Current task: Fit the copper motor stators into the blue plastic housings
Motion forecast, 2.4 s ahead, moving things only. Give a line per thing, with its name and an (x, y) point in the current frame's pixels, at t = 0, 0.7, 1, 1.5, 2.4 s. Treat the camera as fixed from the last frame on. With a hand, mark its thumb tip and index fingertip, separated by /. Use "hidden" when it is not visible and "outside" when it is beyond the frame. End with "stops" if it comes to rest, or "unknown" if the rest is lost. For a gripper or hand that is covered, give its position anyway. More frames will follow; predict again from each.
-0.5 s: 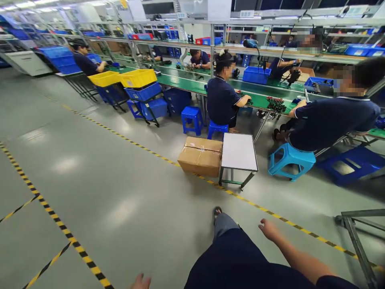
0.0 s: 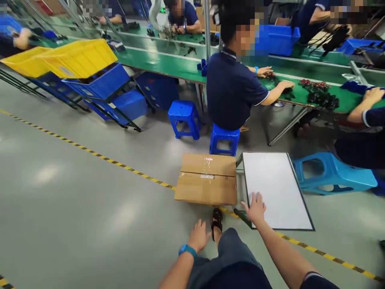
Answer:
taped cardboard box: (206, 179) (206, 180) (204, 180) (200, 180) (197, 194)
left hand: (210, 233)/(206, 222) (204, 187)/(205, 183) (202, 188)/(204, 183) (209, 159)/(204, 156) (204, 183)/(196, 177)
right hand: (244, 201)/(254, 193) (257, 200)/(264, 192) (258, 199)/(265, 192) (220, 201)/(231, 202) (234, 221)/(240, 224)

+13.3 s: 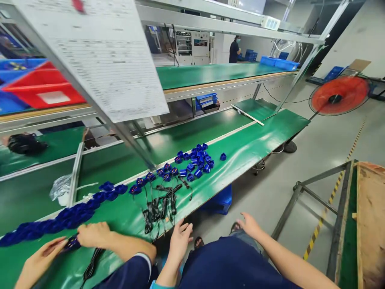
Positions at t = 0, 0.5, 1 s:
left hand: (191, 225)/(183, 219) (201, 191)/(192, 193) (200, 175)/(194, 165)
right hand: (237, 220)/(237, 213) (220, 165)/(220, 157) (202, 167)/(199, 156)

